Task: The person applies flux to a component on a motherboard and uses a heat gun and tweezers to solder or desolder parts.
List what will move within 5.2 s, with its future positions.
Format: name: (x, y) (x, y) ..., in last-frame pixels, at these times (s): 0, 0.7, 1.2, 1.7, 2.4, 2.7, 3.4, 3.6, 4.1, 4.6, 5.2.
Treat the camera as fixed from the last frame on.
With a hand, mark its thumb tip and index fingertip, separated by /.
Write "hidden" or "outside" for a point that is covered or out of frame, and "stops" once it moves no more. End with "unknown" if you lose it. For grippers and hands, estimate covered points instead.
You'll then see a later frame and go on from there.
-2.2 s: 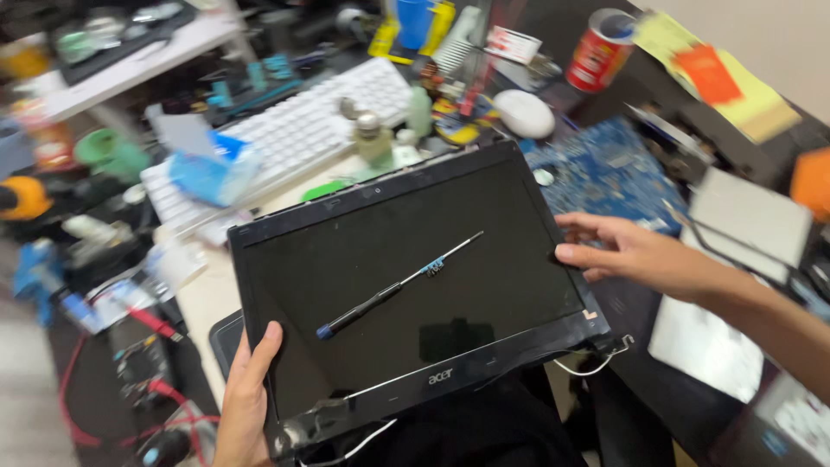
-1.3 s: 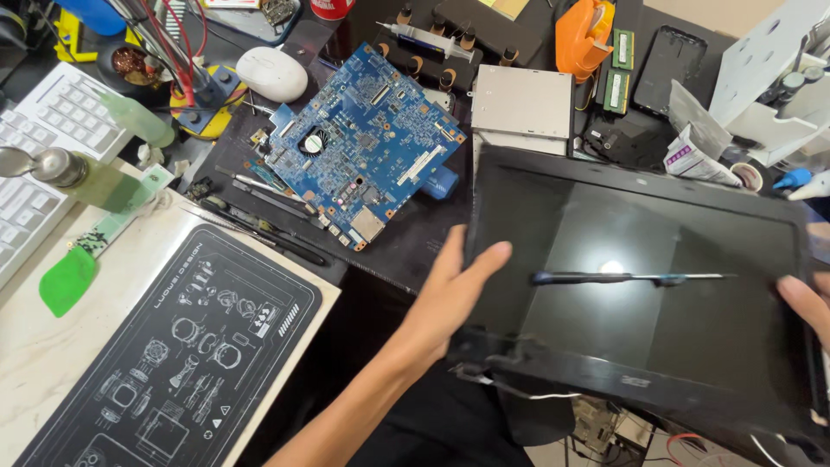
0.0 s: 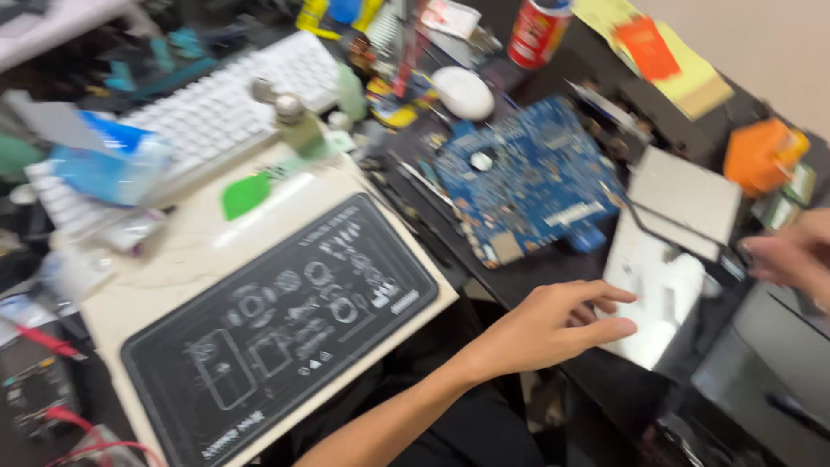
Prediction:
blue laptop motherboard: (525, 179) (533, 165) (401, 179) (230, 274) (239, 318) (233, 317) (218, 333) (218, 333) (259, 324) (273, 332) (281, 321)
black precision screwdriver with silver cap: hidden hidden hidden (365, 160) (407, 134) (382, 138) (165, 304) (178, 319) (203, 374) (212, 361) (210, 361)
black cooling fan with copper heat pipe: hidden hidden hidden (242, 213) (261, 268) (258, 266) (239, 278) (239, 278) (260, 278) (273, 282) (261, 280)
small cable with black connector: hidden hidden hidden hidden (241, 222) (239, 223) (225, 238) (225, 238) (255, 233) (275, 227) (277, 228)
left hand: (625, 328)/(630, 301) (471, 276)/(488, 260) (384, 221)/(404, 186) (178, 312)/(238, 292) (155, 334)/(218, 315) (154, 335)/(179, 317) (180, 357)/(144, 322) (204, 344)/(190, 304) (236, 264)/(237, 261) (264, 209)/(269, 238) (275, 219)/(277, 214)
right hand: (710, 257)/(718, 229) (614, 146)/(611, 133) (473, 175)/(463, 122) (269, 413)/(201, 364) (430, 144)/(438, 125) (406, 151)/(413, 124) (270, 302)/(232, 267) (286, 307)/(266, 279) (310, 359)/(287, 365) (310, 348)/(301, 347) (303, 354)/(290, 345)

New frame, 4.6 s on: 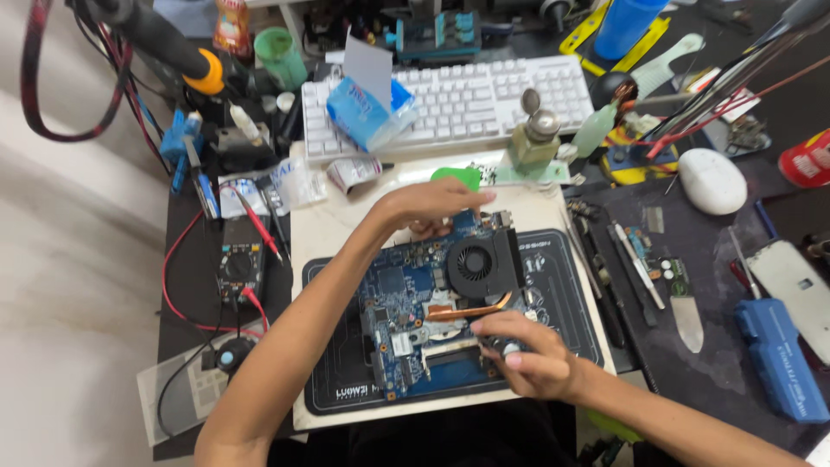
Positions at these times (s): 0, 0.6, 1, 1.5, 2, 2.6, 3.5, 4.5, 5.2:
black precision screwdriver with silver cap: (497, 345) (496, 344) (498, 325) (464, 309) (471, 317) (466, 324) (466, 323) (466, 325) (466, 318)
left hand: (488, 198)/(469, 222) (495, 212)/(495, 207) (465, 220)/(457, 205) (449, 292)/(454, 287) (459, 329)/(475, 300) (476, 325)/(453, 299) (479, 326)/(461, 295) (480, 351)/(491, 285) (470, 342)/(469, 303)
right hand: (490, 348)/(514, 354) (479, 350)/(503, 346) (486, 335)/(510, 322) (469, 321)/(485, 294) (470, 326)/(488, 304) (470, 325)/(472, 309) (463, 328)/(479, 307) (470, 326)/(479, 312) (463, 324)/(472, 308)

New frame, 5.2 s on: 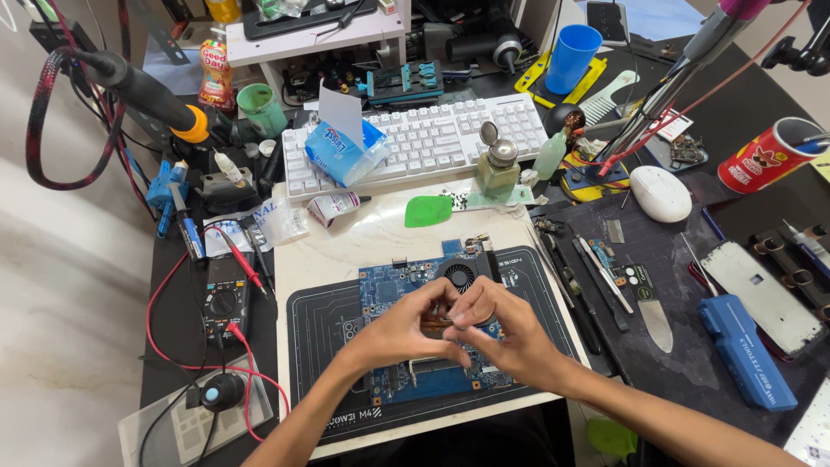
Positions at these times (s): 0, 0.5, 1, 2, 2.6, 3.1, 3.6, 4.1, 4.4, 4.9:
black precision screwdriver with silver cap: (450, 318) (450, 320) (454, 314) (439, 310) (407, 323) (388, 317) (388, 333) (391, 332) stops
left hand: (458, 353)/(454, 317) (460, 354)/(437, 321) (449, 342)/(442, 327) (406, 351)/(406, 322) (408, 346)/(402, 337) (403, 344)/(392, 331) (399, 349)/(392, 330) (401, 351)/(398, 330) (401, 349)/(393, 332) (403, 348)/(401, 328)
right hand: (450, 337)/(457, 321) (454, 334)/(457, 318) (461, 334)/(459, 314) (457, 310)/(453, 290) (419, 322)/(414, 303) (386, 318)/(395, 304) (382, 341)/(394, 325) (386, 342)/(400, 329) (387, 340)/(401, 323) (398, 343)/(398, 325)

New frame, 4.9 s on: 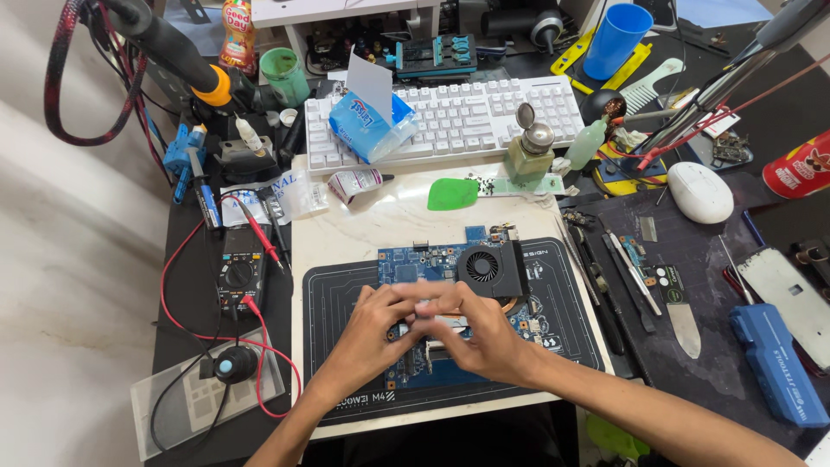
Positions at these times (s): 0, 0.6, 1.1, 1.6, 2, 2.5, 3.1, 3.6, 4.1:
black precision screwdriver with silver cap: (418, 310) (414, 318) (416, 317) (420, 317) (424, 318) (423, 318) (421, 320) (475, 244) (600, 171)
right hand: (425, 328)/(427, 310) (421, 345)/(427, 324) (423, 326)/(412, 314) (427, 319)/(416, 306) (433, 320)/(420, 312) (431, 322)/(417, 309) (424, 336)/(422, 318) (484, 257)/(475, 233) (614, 180)/(602, 167)

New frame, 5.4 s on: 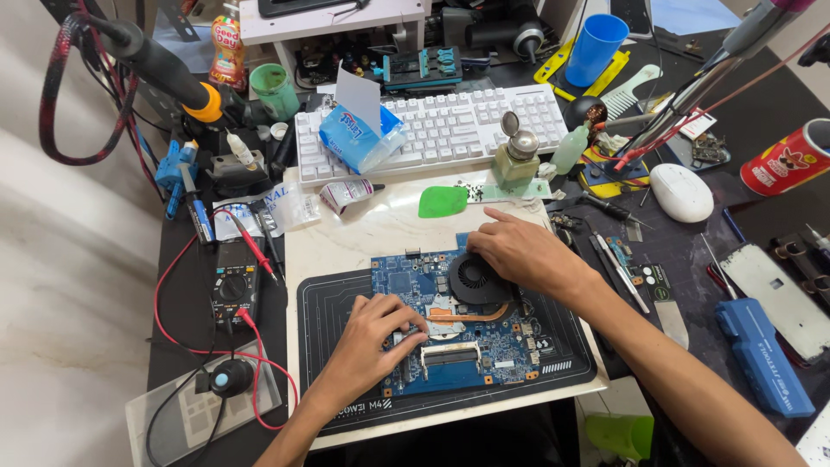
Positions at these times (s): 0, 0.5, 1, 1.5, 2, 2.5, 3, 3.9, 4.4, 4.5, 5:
black cooling fan with copper heat pipe: (477, 283) (481, 279) (487, 268) (480, 225) (726, 227) (704, 273) (827, 280) outside (772, 439) stops
left hand: (427, 341)/(420, 333) (426, 340)/(422, 328) (420, 330)/(418, 321) (401, 302)/(397, 278) (426, 317)/(438, 300) (456, 354)/(470, 334) (476, 361)/(497, 341) (518, 371)/(545, 352) (448, 259)/(442, 245) (452, 249)/(445, 235) (448, 245)/(444, 230)
right hand: (481, 251)/(477, 248) (483, 248)/(482, 241) (490, 254)/(486, 240) (532, 246)/(520, 214) (708, 260)/(738, 252) (679, 318)/(686, 316) (781, 316)/(819, 310) (748, 441)/(798, 458) (669, 363)/(713, 347) (614, 315)/(631, 283) (488, 235)/(487, 227)

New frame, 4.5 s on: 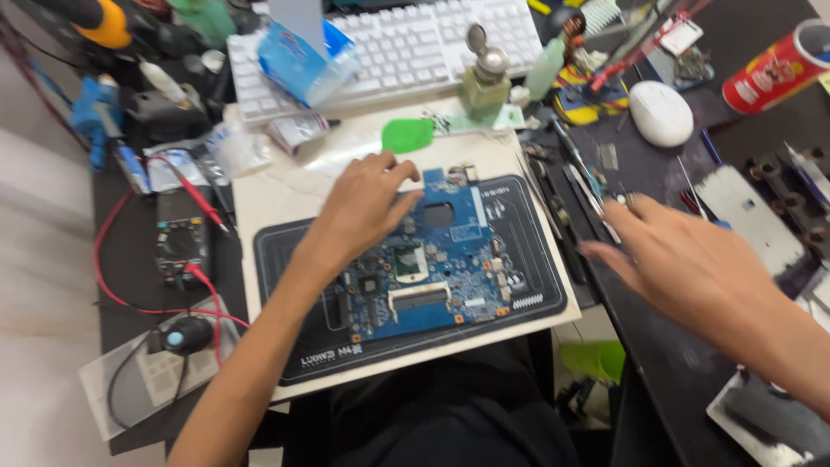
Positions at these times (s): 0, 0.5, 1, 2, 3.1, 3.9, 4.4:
blue laptop motherboard: (419, 259) (419, 259) (413, 258) (427, 276) (403, 250) (396, 245) (398, 245)
small cable with black connector: (460, 173) (458, 175) (456, 170) (451, 142) (444, 155) (484, 175) (586, 132)
left hand: (421, 195)/(412, 179) (418, 190)/(413, 174) (420, 179)/(420, 158) (448, 199)/(447, 179) (396, 157)/(393, 153) (385, 163)/(383, 154) (393, 161)/(388, 142)
right hand: (597, 257)/(616, 221) (462, 176)/(461, 168) (446, 173)/(453, 176) (439, 151)/(446, 151) (450, 162)/(436, 163) (492, 176)/(492, 169) (598, 141)/(596, 143)

